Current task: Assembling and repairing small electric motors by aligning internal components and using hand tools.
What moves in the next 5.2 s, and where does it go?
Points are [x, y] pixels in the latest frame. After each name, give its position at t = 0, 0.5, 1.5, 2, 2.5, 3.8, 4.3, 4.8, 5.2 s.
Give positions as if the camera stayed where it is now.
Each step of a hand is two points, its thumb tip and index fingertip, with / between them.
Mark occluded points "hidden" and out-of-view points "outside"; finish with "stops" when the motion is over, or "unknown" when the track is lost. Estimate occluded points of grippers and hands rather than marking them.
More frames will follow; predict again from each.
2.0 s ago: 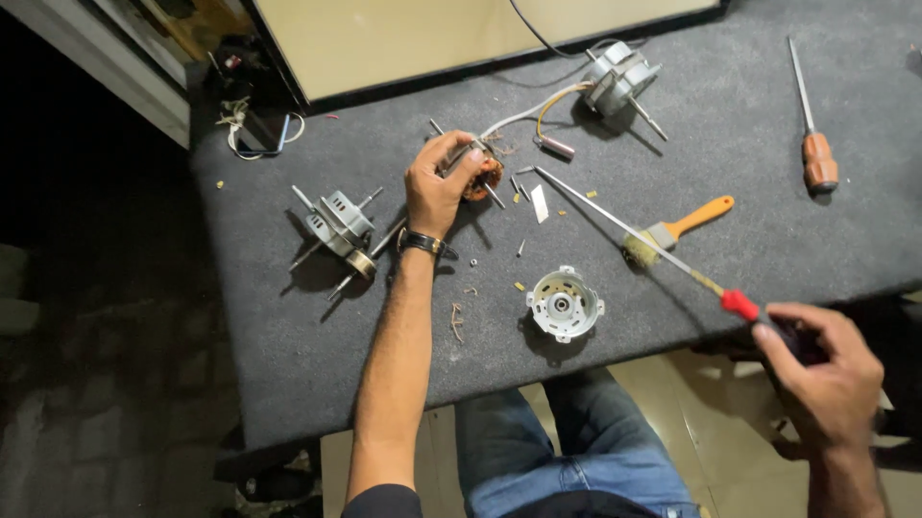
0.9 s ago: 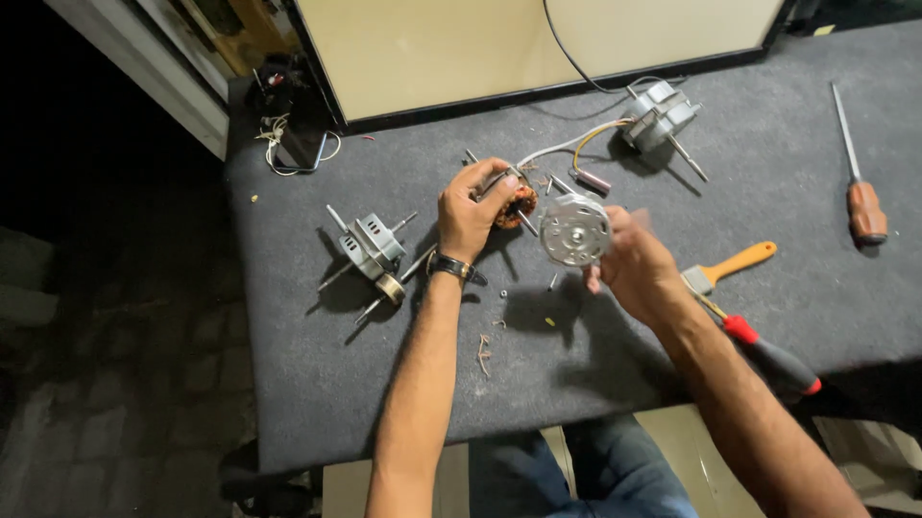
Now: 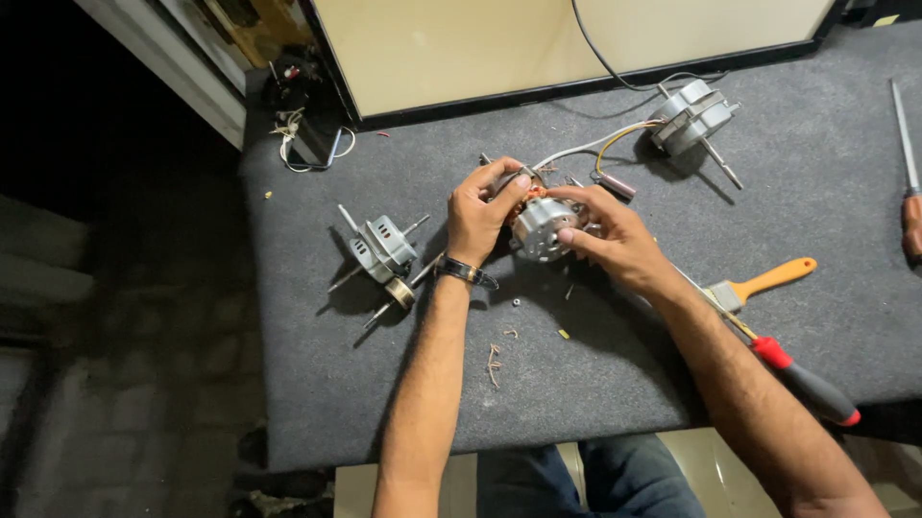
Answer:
round silver motor end cover: [545, 229] [538, 222] [541, 211] stops
left hand: [529, 181]/[521, 168] [530, 182]/[523, 167] [525, 179]/[523, 166] [538, 192]/[527, 167] [547, 210]/[527, 169] [517, 184]/[527, 166] [519, 185]/[527, 168] [555, 229]/[530, 170] [546, 217]/[524, 167]
right hand: [560, 234]/[552, 188] [557, 220]/[559, 179] [527, 238]/[562, 187] [525, 233]/[557, 184] [528, 229]/[555, 188] [530, 233]/[560, 186] [530, 234]/[560, 186] [532, 229]/[559, 186] [588, 224]/[609, 167]

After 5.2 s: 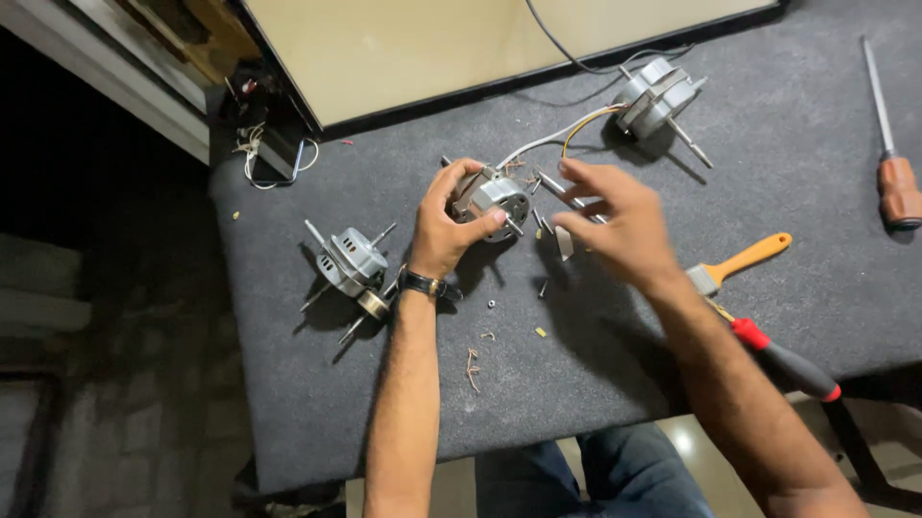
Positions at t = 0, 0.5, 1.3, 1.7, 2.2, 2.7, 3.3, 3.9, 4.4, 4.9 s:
thin steel screw: [536, 186] [536, 186] hidden hidden [512, 181] [507, 182] hidden hidden hidden hidden
left hand: [507, 218]/[481, 168] [501, 217]/[477, 165] [505, 218]/[481, 165] [501, 214]/[477, 162] [506, 220]/[483, 168] [508, 222]/[486, 169] [515, 225]/[496, 168] [514, 220]/[495, 166] [519, 220]/[500, 166] [525, 221]/[501, 167]
right hand: [551, 221]/[566, 161] [547, 205]/[549, 200] [546, 182]/[548, 178] [540, 160]/[537, 160] [518, 187]/[510, 173] [512, 187]/[508, 185] [512, 191]/[511, 172] [513, 182]/[518, 176] [520, 186]/[525, 186] [524, 177]/[527, 183]

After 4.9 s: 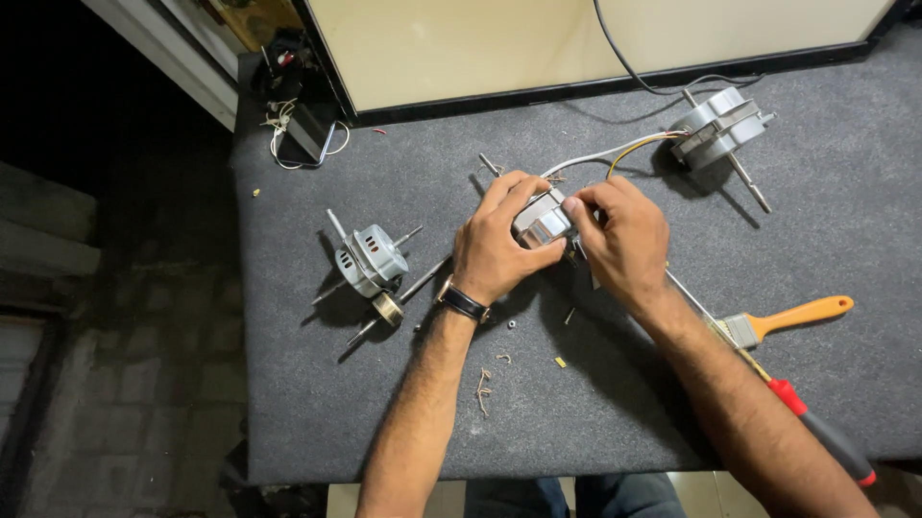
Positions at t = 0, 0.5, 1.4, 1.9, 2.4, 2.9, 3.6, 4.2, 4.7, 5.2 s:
long screwdriver with red and black handle: [748, 358] [748, 358] [759, 375] [751, 451] [716, 440] [711, 442] [707, 443] [720, 439] [722, 427] [724, 426]
motor body with copper windings and shaft: [532, 211] [534, 211] [528, 216] [522, 222] stops
left hand: [567, 247]/[549, 186] [567, 248]/[551, 186] [553, 250]/[544, 199] [546, 254]/[537, 206] [545, 253]/[533, 204] [541, 247]/[530, 201] [543, 249]/[530, 201] [543, 251]/[533, 203] [546, 251]/[536, 204] [548, 253]/[541, 205]
right hand: [571, 199]/[573, 205] [574, 205]/[576, 204] [795, 434]/[796, 412] outside/[784, 493] [760, 517]/[751, 488] [743, 517]/[747, 486] outside/[742, 494] outside/[764, 494] outside/[797, 497] outside/[781, 500]

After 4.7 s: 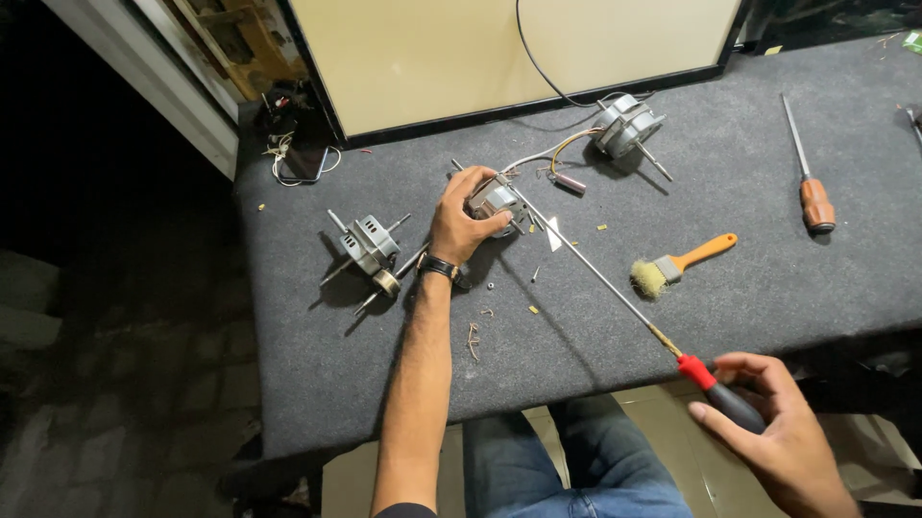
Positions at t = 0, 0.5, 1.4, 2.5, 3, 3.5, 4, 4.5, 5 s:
long screwdriver with red and black handle: [658, 334] [661, 337] [678, 308] [610, 205] stops
left hand: [507, 216]/[496, 179] [509, 217]/[500, 180] [507, 217]/[497, 179] [512, 219]/[498, 173] [517, 221]/[501, 168] [493, 187]/[498, 171] [489, 187]/[497, 173] [492, 187]/[500, 174] [497, 192]/[504, 177]
right hand: [694, 411]/[716, 369] [708, 410]/[708, 378] [724, 369]/[720, 355] [506, 194]/[519, 188] [509, 189]/[511, 179] [507, 192]/[509, 178] [507, 194]/[508, 179] [514, 186]/[508, 178] [512, 193]/[514, 191]

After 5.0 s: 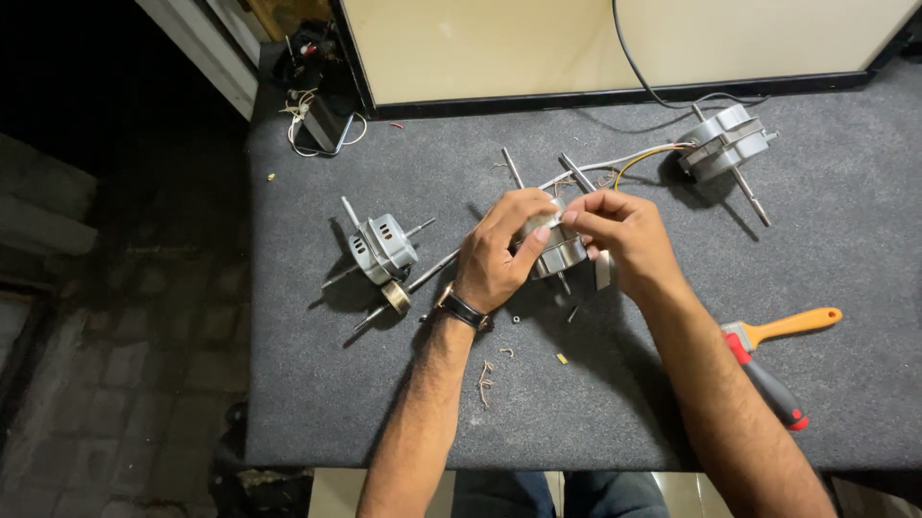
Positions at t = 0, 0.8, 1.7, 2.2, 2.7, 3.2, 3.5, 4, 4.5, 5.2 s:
round silver motor end cover: [560, 258] [564, 246] [558, 256] [546, 267] [543, 268] [551, 259] stops
left hand: [547, 227]/[559, 208] [539, 217]/[554, 194] [547, 222]/[561, 209] [546, 228]/[564, 223] [545, 230]/[549, 200] [545, 220]/[547, 193] [549, 218]/[550, 193] [551, 218]/[555, 198] [547, 223]/[557, 205] [547, 228]/[553, 207]
right hand: [564, 219]/[567, 214] [532, 256]/[578, 220] [530, 265]/[560, 226] [564, 254]/[563, 235] [556, 255]/[562, 231] [573, 237]/[576, 242] [569, 237]/[573, 240] [570, 238]/[571, 238] [562, 240]/[563, 223] [568, 240]/[564, 230]

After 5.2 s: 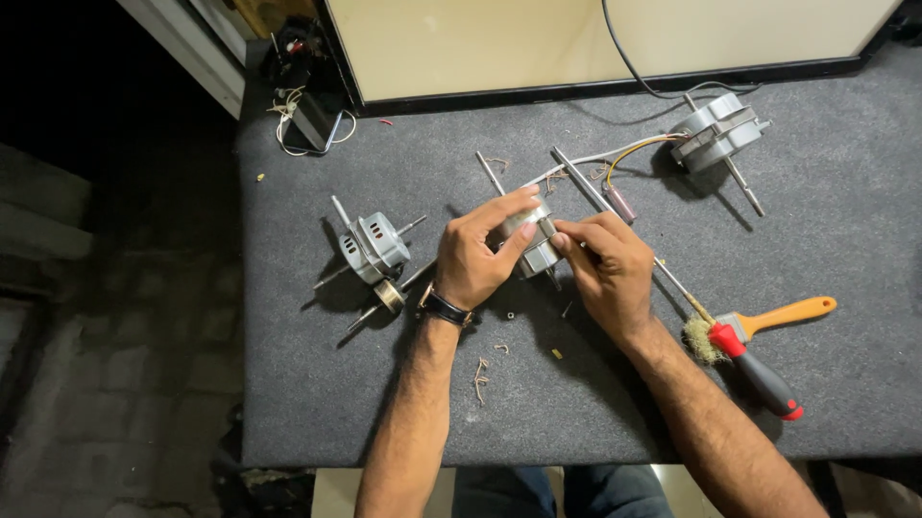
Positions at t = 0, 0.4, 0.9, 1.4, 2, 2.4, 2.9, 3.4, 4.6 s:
round silver motor end cover: [540, 258] [541, 253] [537, 251] [551, 263] [560, 273] [548, 256] stops
motor body with copper windings and shaft: [529, 222] [523, 233] [525, 230] [539, 233] [553, 240] [536, 230] stops
left hand: [535, 223]/[540, 202] [555, 265]/[540, 210] [551, 267]/[543, 205] [556, 279]/[552, 200] [561, 283]/[570, 216] [546, 272]/[542, 213] [547, 272]/[539, 211] [546, 275]/[544, 223] [562, 268]/[555, 219]
right hand: [557, 234]/[553, 225] [559, 230]/[555, 223] [552, 235]/[556, 213] [567, 263]/[567, 213] [574, 256]/[579, 225] [696, 215]/[717, 175] [568, 249]/[580, 221] [558, 251]/[574, 232] [564, 233]/[580, 239]

